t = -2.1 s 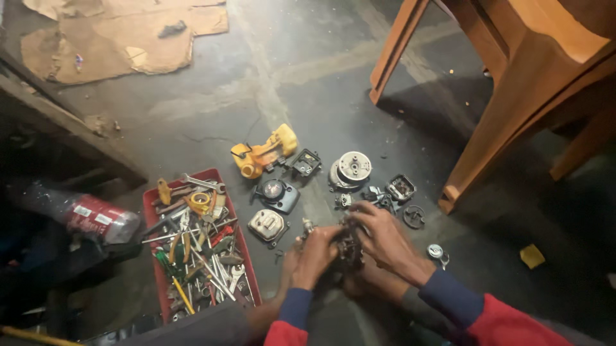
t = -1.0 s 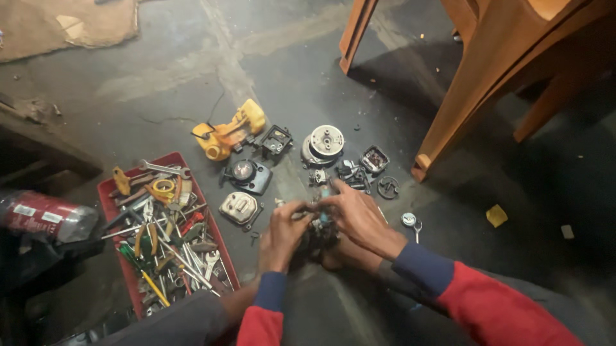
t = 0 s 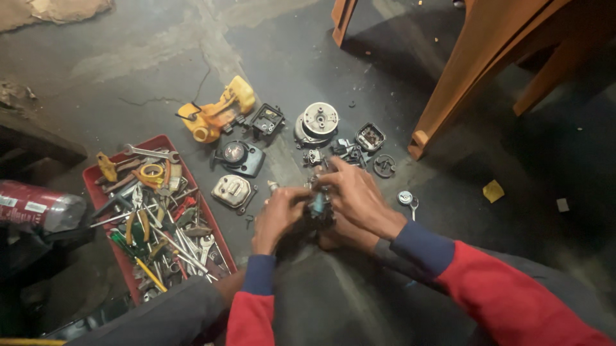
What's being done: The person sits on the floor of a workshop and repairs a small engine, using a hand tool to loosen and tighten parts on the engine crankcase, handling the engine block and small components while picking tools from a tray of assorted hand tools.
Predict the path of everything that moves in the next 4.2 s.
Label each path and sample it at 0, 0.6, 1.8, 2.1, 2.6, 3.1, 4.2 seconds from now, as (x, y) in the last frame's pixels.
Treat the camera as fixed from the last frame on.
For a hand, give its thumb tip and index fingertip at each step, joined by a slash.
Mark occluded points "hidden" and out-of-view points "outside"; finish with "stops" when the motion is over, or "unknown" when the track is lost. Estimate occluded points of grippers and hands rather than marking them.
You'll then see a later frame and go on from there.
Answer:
teal and black T-handle driver: (319, 203) (314, 188) (317, 182) (321, 191) (326, 179) (313, 194) hidden
left hand: (307, 203)/(312, 191) (304, 195)/(302, 187) (303, 196)/(308, 186) (307, 197)/(305, 188) (302, 197)/(308, 186) (300, 200)/(298, 193) (301, 204)/(298, 202)
right hand: (327, 192)/(314, 183) (313, 192)/(315, 162) (322, 189)/(319, 159) (322, 197)/(316, 159) (321, 197)/(317, 158) (323, 197)/(314, 183) (314, 180)/(305, 179)

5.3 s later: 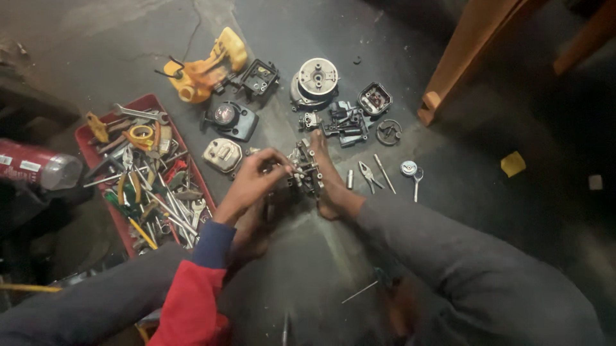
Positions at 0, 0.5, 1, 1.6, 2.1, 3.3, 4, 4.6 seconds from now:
left hand: (288, 169)/(288, 168) (296, 153)/(293, 153) (297, 173)/(295, 162) (303, 158)/(299, 156) (311, 178)/(307, 176) (364, 253)/(365, 262) (351, 274)/(352, 252) (272, 269)/(271, 264)
right hand: (319, 136)/(317, 135) (316, 140)/(319, 131) (315, 137)/(318, 132) (321, 135)/(314, 137) (319, 138)/(318, 136) (371, 259)/(360, 250) (322, 161)/(312, 155) (415, 208)/(422, 202)

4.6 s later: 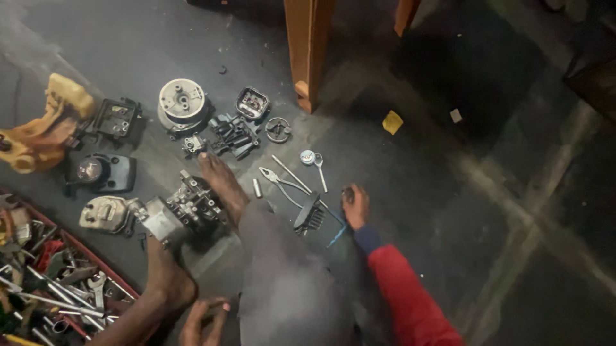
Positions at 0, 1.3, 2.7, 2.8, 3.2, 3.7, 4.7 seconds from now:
teal and black T-handle driver: hidden hidden (244, 197) (240, 198) (220, 191) (232, 183) (181, 187)
small metal engine block: (181, 211) (181, 211) (199, 205) (196, 206) (185, 212) (193, 205) (163, 227)
left hand: (225, 308)/(223, 303) (194, 246)/(185, 242) (210, 178)/(223, 169) (208, 177)/(231, 173) (203, 177)/(216, 166) (216, 184)/(214, 168) (203, 192)/(205, 174)
right hand: (341, 188)/(345, 180) (190, 207)/(184, 199) (225, 210)/(218, 198) (223, 211)/(214, 199) (219, 220)/(197, 209) (218, 198)/(220, 191) (202, 195)/(163, 198)

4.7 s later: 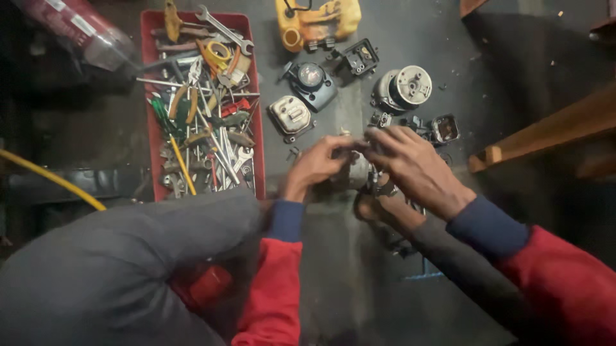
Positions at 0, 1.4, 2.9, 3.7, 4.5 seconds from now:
teal and black T-handle driver: (364, 146) (353, 135) (342, 137) (339, 135) (343, 132)
left hand: (352, 157)/(365, 145) (326, 149)/(344, 136) (332, 145)/(338, 136) (322, 145)/(332, 136) (334, 146)/(338, 136)
right hand: (385, 169)/(360, 147) (367, 144)/(360, 119) (354, 145)/(365, 117) (363, 137)/(357, 124) (349, 150)/(353, 128)

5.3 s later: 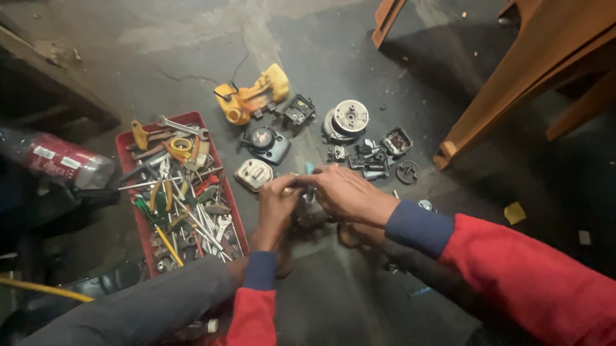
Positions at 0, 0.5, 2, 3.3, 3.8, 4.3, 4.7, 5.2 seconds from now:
teal and black T-handle driver: (310, 173) (308, 183) (303, 186) (335, 204) (332, 207) (325, 212) (335, 222) (337, 223)
small metal engine block: (316, 206) (316, 206) (316, 206) (316, 206) (316, 206) (316, 206) (324, 200) (329, 200)
left hand: (301, 190)/(299, 180) (302, 191)/(299, 178) (287, 196)/(293, 187) (263, 181)/(270, 192) (266, 179)/(275, 189) (282, 179)/(286, 169) (323, 177)/(313, 174) (323, 178)/(318, 174)
right hand: (321, 196)/(298, 179) (312, 191)/(312, 170) (316, 191)/(314, 183) (338, 217)/(336, 202) (336, 218)/(332, 205) (336, 229)/(320, 204) (331, 235)/(335, 240) (357, 243)/(350, 235)

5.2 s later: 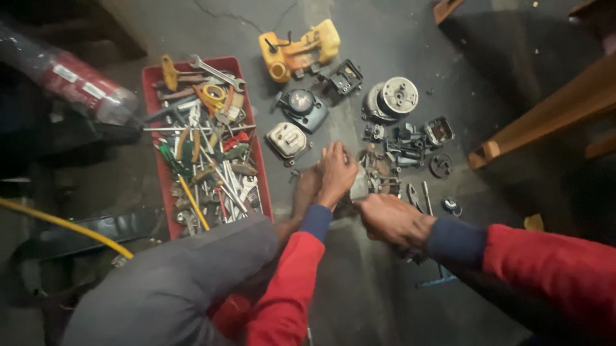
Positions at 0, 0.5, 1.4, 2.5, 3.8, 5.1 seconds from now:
teal and black T-handle driver: (358, 204) (353, 192) (345, 170) (345, 173) (341, 170) (340, 179)
left hand: (350, 155)/(345, 150) (348, 147)/(344, 139) (330, 179)/(338, 172) (337, 183)/(332, 177) (327, 185)/(336, 175) (329, 180)/(333, 169)
right hand: (375, 227)/(369, 217) (359, 226)/(346, 210) (354, 195)/(351, 168) (345, 190)/(350, 178) (359, 189)/(350, 175) (355, 195)/(352, 173)

